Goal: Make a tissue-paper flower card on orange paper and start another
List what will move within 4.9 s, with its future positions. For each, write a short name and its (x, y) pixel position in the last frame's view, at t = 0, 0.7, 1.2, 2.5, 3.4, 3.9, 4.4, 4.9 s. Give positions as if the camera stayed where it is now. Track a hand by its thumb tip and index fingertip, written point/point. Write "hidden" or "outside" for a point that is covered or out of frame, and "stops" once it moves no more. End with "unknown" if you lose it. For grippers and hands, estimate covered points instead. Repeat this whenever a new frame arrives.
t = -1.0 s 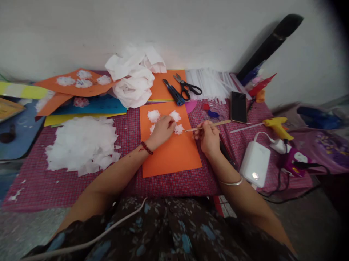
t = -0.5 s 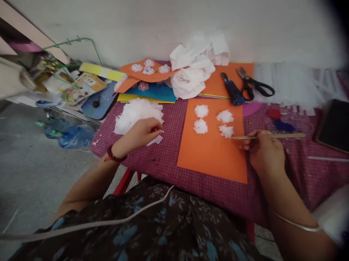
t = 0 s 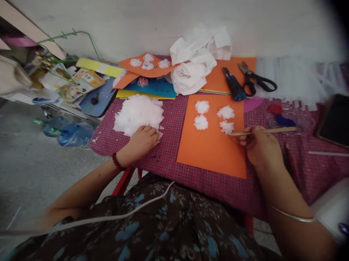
thin wooden stick: (263, 131) (281, 129) (284, 129) (264, 130) (269, 130) (263, 130) (267, 132) (259, 134)
small white tissue piece: hidden (225, 127) (236, 128) hidden hidden hidden hidden hidden
left hand: (158, 140)/(158, 138) (226, 130)/(220, 131) (229, 129)/(227, 131) (223, 134)/(233, 117) (218, 142)/(229, 118) (218, 142)/(229, 118) (206, 110)/(207, 96) (151, 128)/(152, 130)
right hand: (251, 127)/(248, 131) (274, 118)/(262, 127) (275, 118)/(262, 127) (253, 125)/(248, 129) (257, 124)/(250, 129) (252, 123)/(245, 129) (254, 125)/(249, 132) (241, 130)/(239, 135)

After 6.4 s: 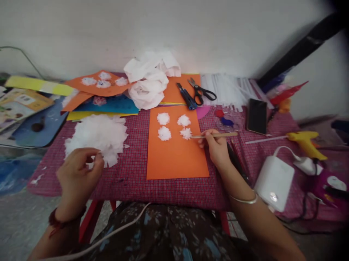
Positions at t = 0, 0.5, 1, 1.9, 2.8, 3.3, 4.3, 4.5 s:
small white tissue piece: (101, 154) (181, 127) (186, 132) (189, 133) hidden hidden hidden hidden
small white tissue piece: hidden hidden hidden hidden hidden hidden (94, 161) (95, 147)
left hand: (100, 153)/(103, 154) (177, 128)/(175, 130) (179, 137)/(180, 139) (186, 137)/(186, 138) (172, 123)/(177, 122) (107, 168)/(112, 159) (94, 158)/(92, 160) (97, 146)/(94, 145)
right hand: (205, 132)/(203, 136) (197, 133)/(195, 137) (200, 129)/(199, 133) (202, 131)/(199, 139) (212, 127)/(207, 134) (200, 135)/(200, 140) (201, 135)/(200, 139) (202, 133)/(200, 136)

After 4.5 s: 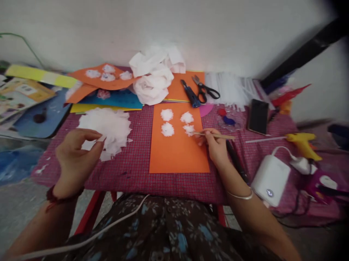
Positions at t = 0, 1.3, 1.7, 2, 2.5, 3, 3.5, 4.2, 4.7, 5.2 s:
thin wooden stick: (214, 136) (212, 131) (217, 133) (214, 134) (211, 135) (220, 132) (209, 130) (206, 124) (222, 129) (217, 139)
small white tissue piece: (102, 138) (193, 128) (193, 130) (193, 129) hidden hidden hidden hidden hidden hidden
left hand: (104, 137)/(102, 137) (188, 133)/(189, 135) (186, 132)/(188, 134) (186, 133)/(189, 133) (183, 132)/(188, 132) (159, 102)/(162, 107) (115, 156)/(116, 156) (116, 158)/(118, 158) (98, 161)/(103, 161) (108, 161)/(111, 157)
right hand: (206, 130)/(204, 133) (205, 127)/(202, 130) (211, 128)/(207, 134) (207, 128)/(204, 134) (204, 131)/(200, 134) (216, 125)/(211, 132) (201, 126)/(197, 131) (197, 121)/(198, 128) (214, 125)/(212, 130) (210, 134)/(207, 139)

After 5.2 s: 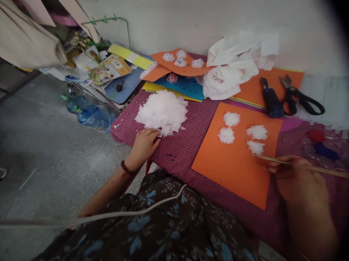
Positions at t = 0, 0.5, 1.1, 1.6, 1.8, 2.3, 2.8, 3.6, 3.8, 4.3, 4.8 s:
thin wooden stick: (303, 167) (300, 164) (301, 167) (302, 165) (311, 171) (288, 172) (268, 164) (318, 176) (314, 174) (315, 174) (312, 161)
small white tissue piece: hidden (169, 110) (253, 143) (250, 149) (253, 147) (258, 147) hidden hidden hidden hidden hidden
left hand: (159, 139)/(161, 136) (170, 115)/(170, 113) (249, 141)/(246, 143) (247, 145)/(247, 149) (245, 144)/(248, 146) (245, 144)/(249, 147) (246, 145)/(250, 147) (172, 114)/(170, 121) (161, 135)/(161, 136) (164, 134)/(164, 136) (227, 141)/(219, 141)
right hand: (292, 157)/(281, 161) (299, 157)/(289, 160) (295, 159)/(278, 159) (301, 157)/(283, 160) (310, 161)/(290, 162) (277, 163)/(263, 162) (264, 165)/(255, 165) (304, 163)/(292, 163) (295, 163)/(286, 164) (299, 162)/(287, 163) (311, 153)/(296, 158)

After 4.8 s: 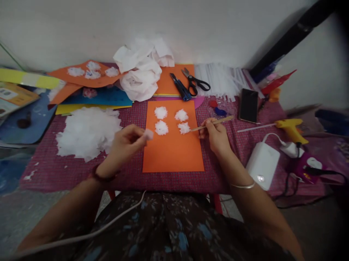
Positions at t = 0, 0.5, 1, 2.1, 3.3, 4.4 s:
small white tissue piece: (148, 134) (180, 139) (187, 136) (186, 128) hidden hidden
left hand: (151, 136)/(145, 140) (181, 138)/(179, 140) (185, 137)/(185, 139) (184, 134)/(184, 130) (117, 122)/(119, 124) (108, 150)/(111, 152)

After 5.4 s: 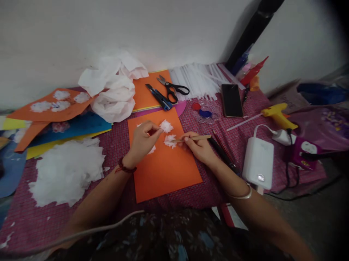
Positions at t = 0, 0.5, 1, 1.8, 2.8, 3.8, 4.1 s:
small white tissue piece: (163, 128) (163, 130) (164, 130) (171, 138) (171, 140) hidden hidden
left hand: (161, 130)/(158, 134) (160, 131)/(161, 134) (161, 131)/(162, 133) (167, 135)/(168, 139) (167, 141)/(166, 145) (165, 139)/(165, 141) (167, 143)/(165, 144)
right hand: (183, 137)/(180, 141) (189, 130)/(186, 133) (187, 132)/(184, 137) (186, 131)/(184, 136) (185, 132)/(184, 137) (184, 133)/(186, 140) (186, 130)/(186, 138)

